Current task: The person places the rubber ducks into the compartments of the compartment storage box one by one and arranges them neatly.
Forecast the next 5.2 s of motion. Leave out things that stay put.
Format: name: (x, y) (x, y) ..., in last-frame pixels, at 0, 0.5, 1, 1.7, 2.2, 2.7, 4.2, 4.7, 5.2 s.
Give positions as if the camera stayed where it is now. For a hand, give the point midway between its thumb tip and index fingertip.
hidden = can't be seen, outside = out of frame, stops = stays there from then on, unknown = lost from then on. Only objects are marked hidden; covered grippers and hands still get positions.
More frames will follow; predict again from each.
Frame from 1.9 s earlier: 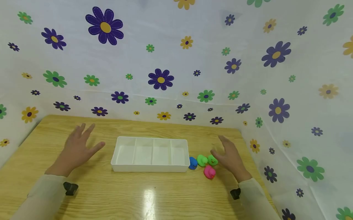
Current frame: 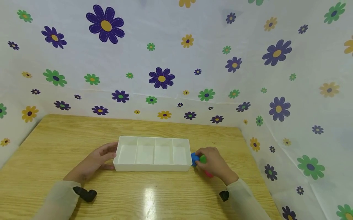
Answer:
blue rubber duck: (195, 159) (196, 147) (183, 139) (137, 143) (128, 148) (127, 155) stops
right hand: (196, 158) (198, 147) (185, 139) (141, 143) (130, 147) (128, 151) (170, 137) (208, 154) (205, 158)

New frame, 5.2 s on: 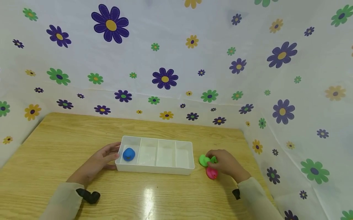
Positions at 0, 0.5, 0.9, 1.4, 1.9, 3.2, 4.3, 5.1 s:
green rubber duck: (205, 161) (204, 160) (205, 160) (205, 160) (200, 145) (146, 155) stops
right hand: (207, 160) (206, 160) (206, 160) (206, 159) (201, 145) (149, 154) (178, 137) (214, 158)

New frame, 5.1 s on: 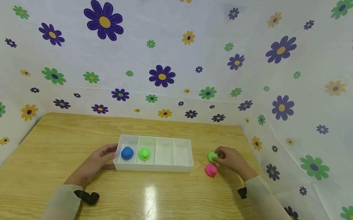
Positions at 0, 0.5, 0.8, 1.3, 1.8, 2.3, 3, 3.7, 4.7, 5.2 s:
green rubber duck: (213, 157) (211, 156) (211, 157) (211, 156) (211, 154) (193, 140) (165, 147) (163, 154) stops
right hand: (213, 155) (212, 156) (212, 156) (212, 156) (212, 152) (195, 141) (168, 148) (164, 153) (196, 146) (213, 166)

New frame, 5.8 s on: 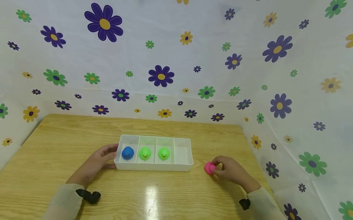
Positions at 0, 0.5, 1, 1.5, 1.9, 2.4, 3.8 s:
pink rubber duck: (210, 168) (209, 167) (209, 168) (206, 148) (189, 141) (180, 150) (180, 153)
right hand: (211, 167) (209, 166) (209, 166) (206, 149) (191, 142) (182, 150) (181, 152)

